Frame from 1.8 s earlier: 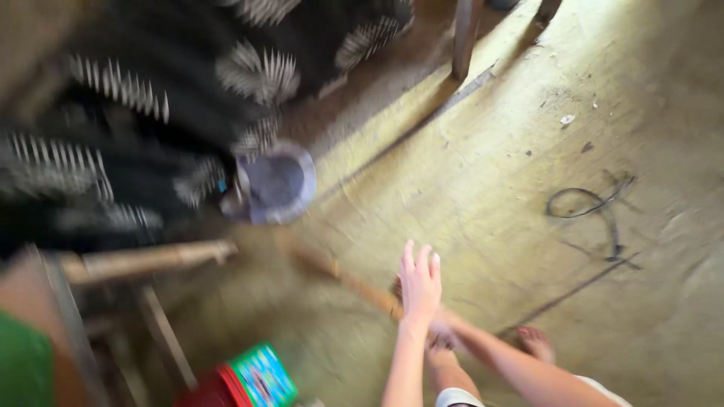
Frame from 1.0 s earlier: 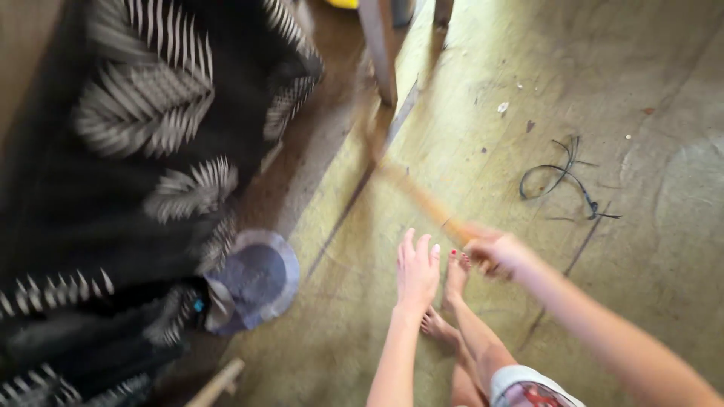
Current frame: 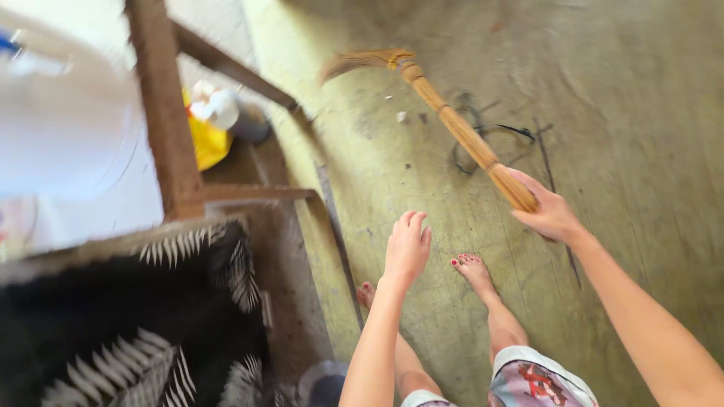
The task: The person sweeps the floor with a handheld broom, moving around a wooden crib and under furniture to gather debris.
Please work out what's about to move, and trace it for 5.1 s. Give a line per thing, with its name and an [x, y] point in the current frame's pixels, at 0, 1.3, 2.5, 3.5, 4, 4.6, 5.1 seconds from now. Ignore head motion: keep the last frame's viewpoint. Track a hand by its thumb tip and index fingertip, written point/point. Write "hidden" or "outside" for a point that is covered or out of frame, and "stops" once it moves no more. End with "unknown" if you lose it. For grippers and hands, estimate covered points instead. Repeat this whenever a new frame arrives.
short straw broom: [436, 102] [515, 284] [532, 345] outside [564, 208] [677, 341] [505, 93]
left hand: [430, 230]/[423, 213] [399, 318]/[405, 305] [397, 271]/[406, 260] [553, 288]/[568, 275] [608, 271]/[625, 251] [595, 213]/[612, 187] [569, 126]/[586, 95]
right hand: [514, 213]/[515, 171] [463, 399]/[493, 364] [461, 390]/[490, 387] outside [496, 261]/[520, 249] [626, 333]/[620, 337] [477, 160]/[478, 159]

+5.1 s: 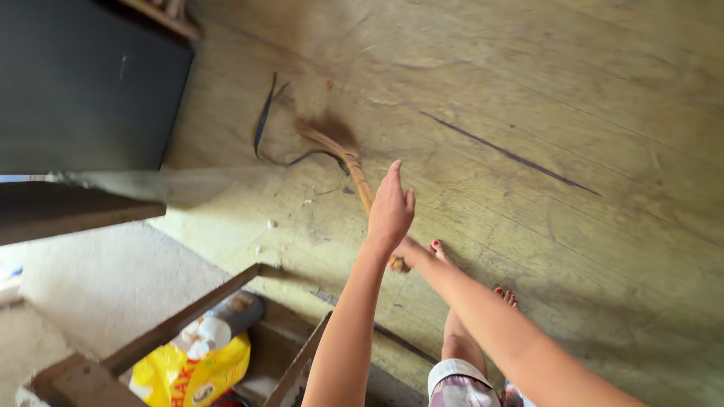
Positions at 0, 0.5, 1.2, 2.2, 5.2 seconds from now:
short straw broom: [359, 176] [644, 41] [416, 77] [352, 62] outside
left hand: [411, 192]/[397, 161] [460, 131]/[450, 99] [540, 27]/outside outside outside
right hand: [388, 246]/[392, 234] [675, 169]/[696, 123] [492, 121]/[477, 107] [399, 89]/[399, 103] outside

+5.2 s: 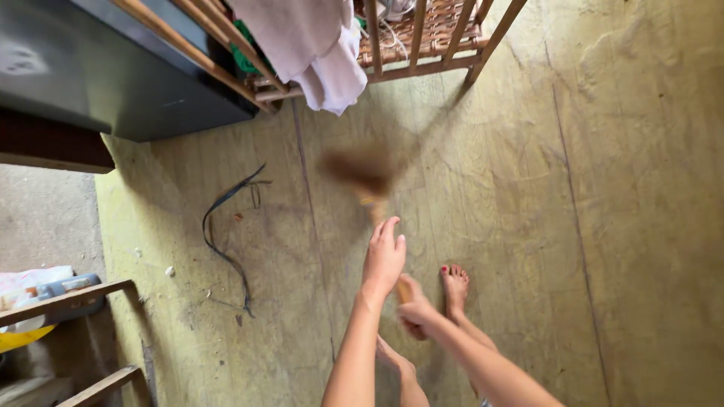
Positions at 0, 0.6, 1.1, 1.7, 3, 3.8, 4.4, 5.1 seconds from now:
short straw broom: [376, 210] [416, 172] [418, 123] [369, 128] [303, 93] [305, 99] [294, 99] [293, 109]
left hand: [400, 240]/[395, 221] [358, 210]/[351, 197] [358, 166]/[352, 160] [334, 130]/[331, 126] [314, 158]/[299, 149] [312, 159]/[297, 151] [304, 173]/[289, 165] [309, 160]/[291, 153]
right hand: [405, 308]/[403, 280] [426, 244]/[437, 215] [417, 195]/[425, 167] [388, 173]/[383, 148] [336, 114]/[340, 108] [324, 119]/[328, 117] [311, 123]/[304, 100] [317, 119]/[298, 103]

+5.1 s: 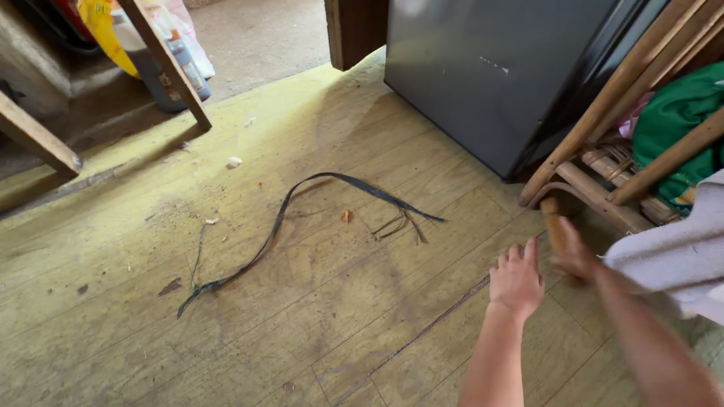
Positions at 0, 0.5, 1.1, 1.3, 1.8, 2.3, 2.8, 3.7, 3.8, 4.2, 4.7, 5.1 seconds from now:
short straw broom: [552, 215] [579, 213] [591, 239] [600, 299] [562, 346] [554, 370] [581, 396] [530, 306] [525, 289] [636, 203] [551, 164] [454, 245]
left hand: [541, 280]/[531, 239] [532, 284]/[532, 244] [573, 290]/[566, 248] [602, 294]/[596, 252] [584, 296]/[585, 262] [543, 277]/[540, 253] [570, 374]/[572, 330] [583, 358]/[568, 302] [637, 338]/[605, 269] unknown
right hand: [563, 258]/[569, 219] [601, 283]/[610, 241] [626, 354]/[649, 308] outside/[658, 405] outside outside outside outside outside outside outside/[617, 350] [388, 399]/[441, 351]

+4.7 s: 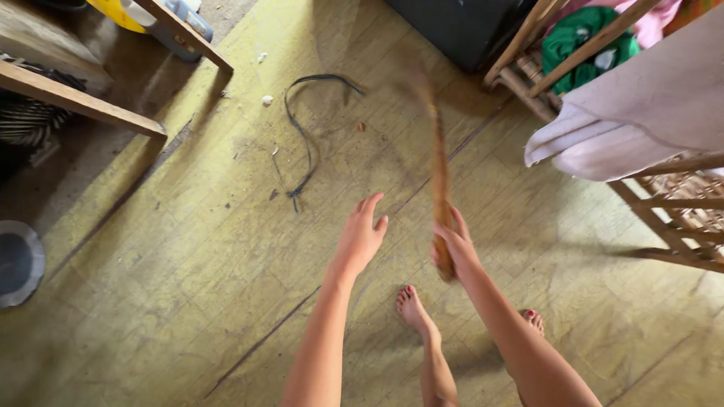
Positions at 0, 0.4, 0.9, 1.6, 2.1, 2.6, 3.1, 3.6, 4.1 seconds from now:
short straw broom: [439, 164] [417, 181] [465, 162] [468, 171] outside [512, 299] [600, 394] [468, 298] outside
left hand: [386, 216]/[380, 192] [354, 213]/[346, 191] [384, 193]/[369, 175] [465, 314]/[442, 300] outside outside outside outside outside
right hand: [437, 231]/[450, 210] [401, 228]/[415, 213] [457, 207]/[460, 195] [540, 237]/[522, 202] outside [578, 283]/[560, 276] [651, 371]/[622, 361] [566, 302]/[535, 284] outside

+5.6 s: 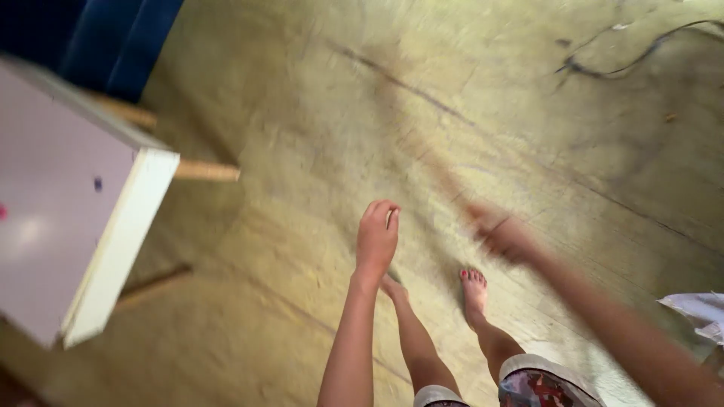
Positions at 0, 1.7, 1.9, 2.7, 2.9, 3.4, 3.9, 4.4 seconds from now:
short straw broom: [424, 153] outside outside outside outside outside outside outside
left hand: [397, 214]/[397, 210] outside outside outside outside outside outside outside
right hand: [478, 229]/[469, 213] [720, 39]/[717, 38] [614, 87]/[609, 74] [626, 7]/[624, 8] outside outside outside outside

